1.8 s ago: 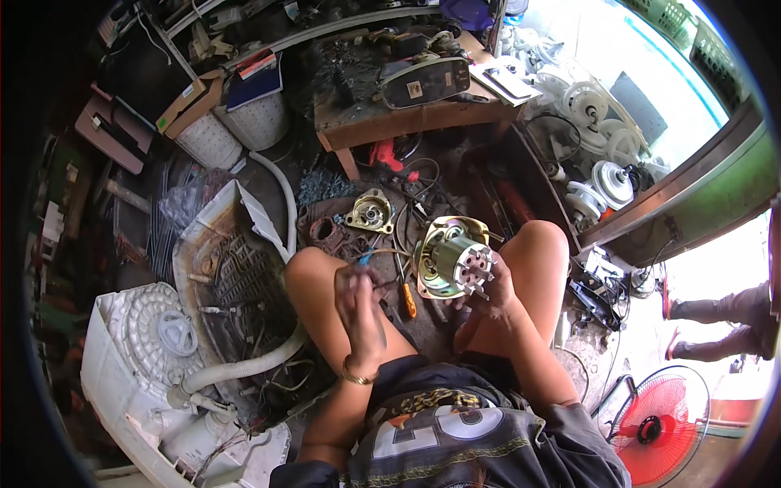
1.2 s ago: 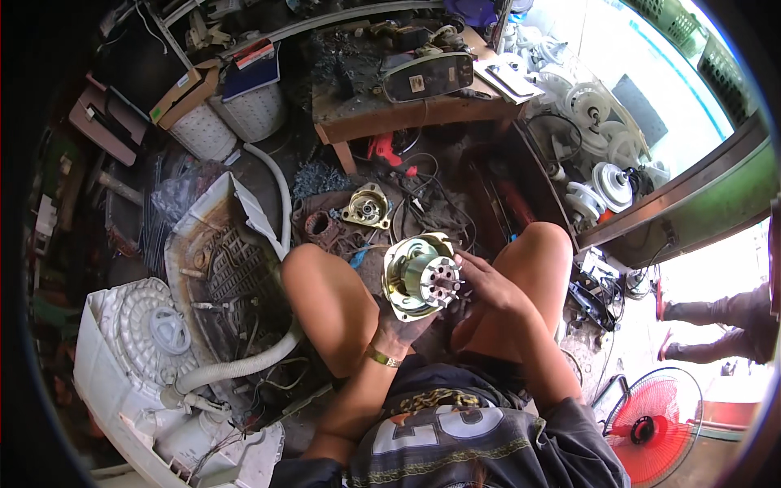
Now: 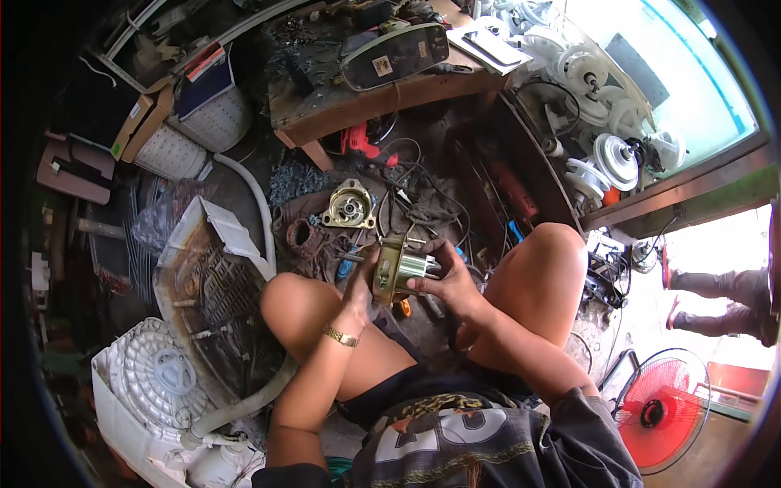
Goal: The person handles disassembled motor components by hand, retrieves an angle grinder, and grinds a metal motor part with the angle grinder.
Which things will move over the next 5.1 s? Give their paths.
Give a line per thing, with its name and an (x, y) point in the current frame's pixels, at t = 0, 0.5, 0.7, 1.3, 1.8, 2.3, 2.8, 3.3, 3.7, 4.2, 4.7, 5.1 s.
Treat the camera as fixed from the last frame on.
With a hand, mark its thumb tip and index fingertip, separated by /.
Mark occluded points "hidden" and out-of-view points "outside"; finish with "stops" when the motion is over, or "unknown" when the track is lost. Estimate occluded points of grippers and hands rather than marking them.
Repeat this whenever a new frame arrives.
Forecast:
metal motor rotor with end housing: (402, 270) (393, 264) (393, 258) (372, 245) (370, 246) (403, 285) (406, 280) (420, 290) (419, 295) (422, 281) (349, 204) (358, 207)
red angle grinder: (512, 189) (512, 189) (512, 189) (502, 173) (495, 162) (444, 176) (418, 180) (434, 191) (448, 171) (446, 169) (434, 185) (414, 192)
left hand: (375, 250)/(394, 254) (370, 242)/(380, 236) (370, 236)/(381, 227) (347, 231)/(365, 230) (344, 233)/(358, 236) (388, 253)/(416, 255) (396, 260)/(419, 246) (407, 270)/(428, 258) (405, 279)/(428, 266) (404, 263)/(422, 251) (320, 189)/(334, 188) (334, 196)/(346, 194)
right hand: (408, 285)/(421, 255) (422, 235)/(425, 228) (421, 231)/(424, 226) (496, 183)/(509, 166) (494, 186)/(513, 164) (455, 176)/(440, 176) (413, 193)/(420, 182) (435, 187)/(430, 191) (447, 170)/(450, 168) (443, 171)/(449, 165) (429, 209)/(433, 188) (414, 220)/(414, 195)

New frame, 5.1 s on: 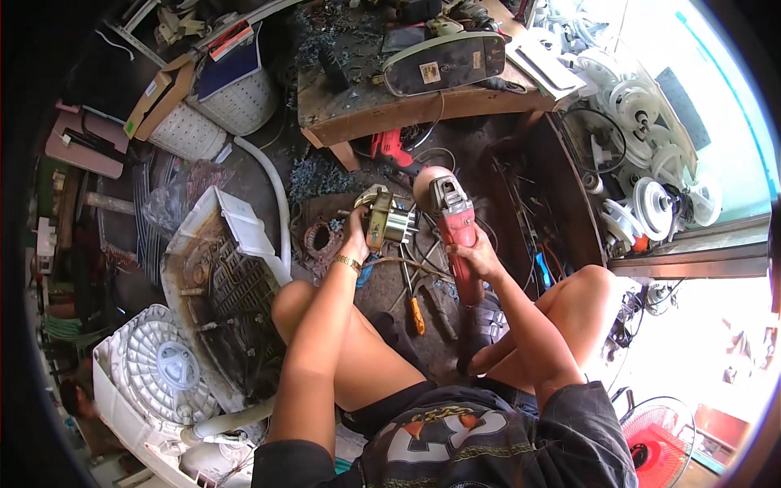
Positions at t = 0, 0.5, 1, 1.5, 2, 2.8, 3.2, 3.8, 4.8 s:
metal motor rotor with end housing: (389, 223) (399, 227) (400, 227) (400, 229) (405, 228) (395, 224) (391, 225) (396, 227) (388, 226)

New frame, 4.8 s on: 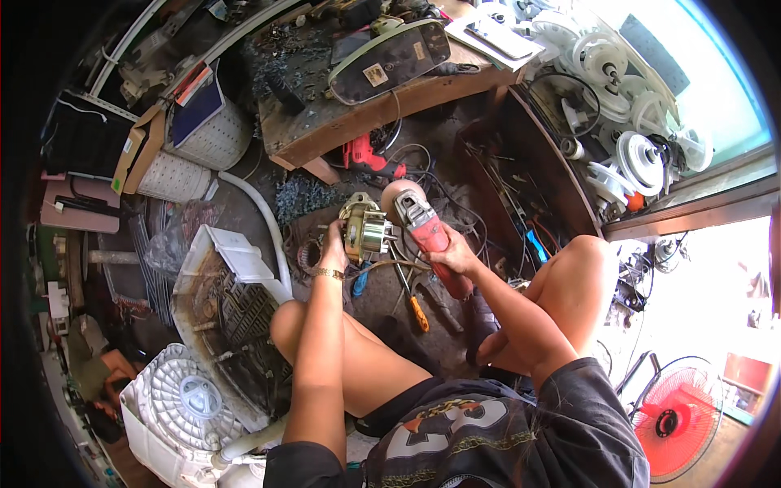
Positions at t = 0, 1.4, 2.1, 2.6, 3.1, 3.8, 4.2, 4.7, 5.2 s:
metal motor rotor with end housing: (367, 232) (358, 229) (365, 232) (366, 231) (369, 232) (369, 231) (370, 234) (359, 231) (346, 234)
red angle grinder: (428, 235) (436, 235) (430, 234) (435, 232) (433, 235) (434, 235) (431, 234) (442, 224) (440, 232)
left hand: (340, 218)/(352, 220) (331, 218)/(338, 209) (340, 217)/(351, 214) (343, 215)/(355, 213) (344, 216)/(357, 213) (345, 217)/(357, 218) (341, 218)/(354, 220) (330, 219)/(340, 214) (320, 221)/(331, 208)
right hand: (425, 258)/(428, 225) (431, 257)/(431, 223) (426, 255)/(425, 225) (429, 253)/(430, 222) (426, 258)/(428, 223) (430, 256)/(433, 223) (427, 258)/(430, 223) (433, 243)/(440, 213) (431, 254)/(431, 221)

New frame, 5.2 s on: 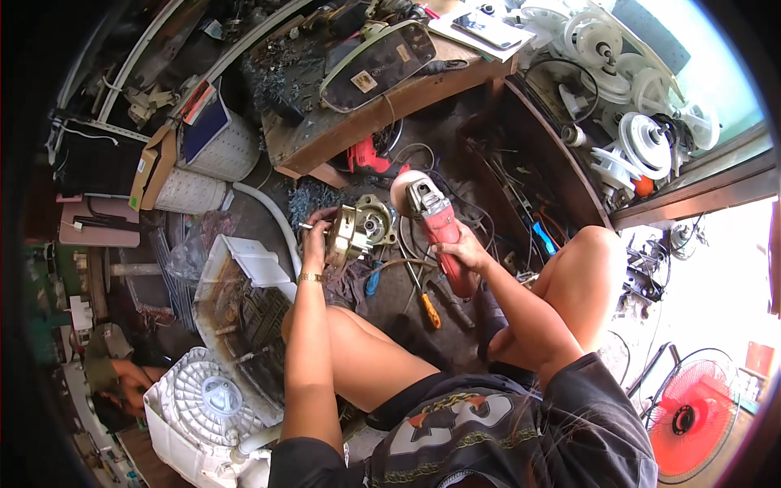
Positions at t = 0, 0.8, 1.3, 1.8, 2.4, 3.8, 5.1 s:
metal motor rotor with end housing: (350, 237) (343, 232) (373, 234) stops
left hand: (325, 226)/(334, 213) (317, 218)/(324, 212) (345, 223)/(345, 225) (353, 225)/(352, 224) stops

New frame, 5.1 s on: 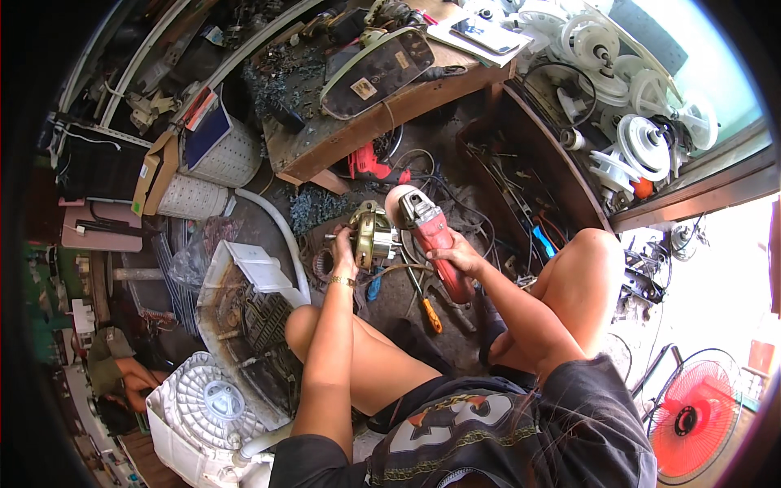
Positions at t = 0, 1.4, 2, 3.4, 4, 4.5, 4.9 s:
metal motor rotor with end housing: (372, 240) (373, 241) (372, 240) (383, 245) (418, 254) (380, 230) (371, 231)
red angle grinder: (433, 239) (434, 238) (433, 238) (453, 214) (490, 193) (482, 206) (461, 231)
left hand: (352, 230)/(353, 227) (353, 230)/(357, 228) (350, 229)/(356, 228) (358, 236)/(378, 227) (409, 247)/(428, 235) (362, 213)/(373, 211) (332, 226)/(343, 226)
right hand: (428, 256)/(427, 231) (429, 254)/(428, 230) (428, 256)/(426, 230) (442, 226)/(446, 202) (481, 206)/(485, 190) (482, 221)/(484, 203) (450, 251)/(448, 229)

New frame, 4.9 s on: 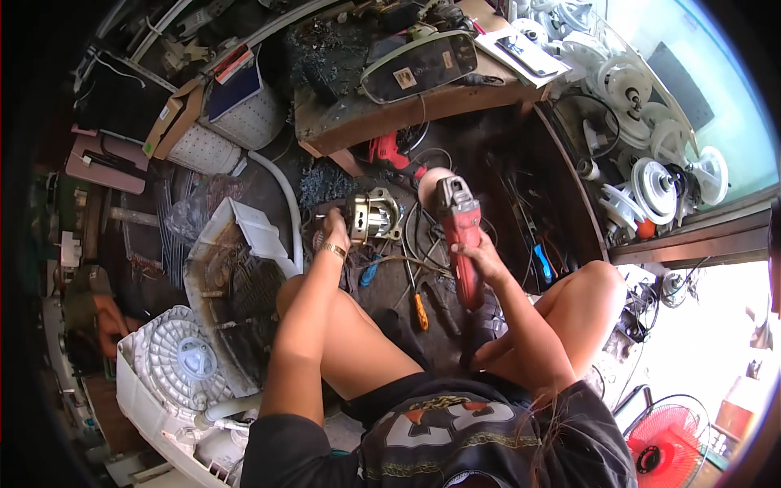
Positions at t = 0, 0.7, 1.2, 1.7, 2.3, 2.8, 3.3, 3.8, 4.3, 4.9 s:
metal motor rotor with end housing: (369, 217) (385, 219) (389, 222) (391, 221) (383, 223) (383, 225) (385, 225) (373, 235) (375, 236) (385, 236)
red angle grinder: (460, 232) (434, 234) (440, 233) (442, 235) (433, 234) (437, 236) (436, 236) (448, 240) stops
left hand: (331, 206)/(341, 208) (358, 205)/(373, 201) (364, 204)/(378, 202) (363, 204)/(378, 202) (360, 205)/(374, 204) (356, 210)/(374, 211) (362, 212)/(381, 213) (353, 218)/(367, 225) (360, 217)/(373, 226) (370, 220)/(382, 229)
right hand: (447, 249)/(448, 228) (430, 248)/(431, 230) (434, 244)/(434, 228) (435, 247)/(436, 230) (428, 245)/(429, 227) (431, 248)/(432, 229) (430, 247)/(432, 228) (437, 247)/(441, 228) (431, 254)/(432, 235) (432, 253)/(436, 232)

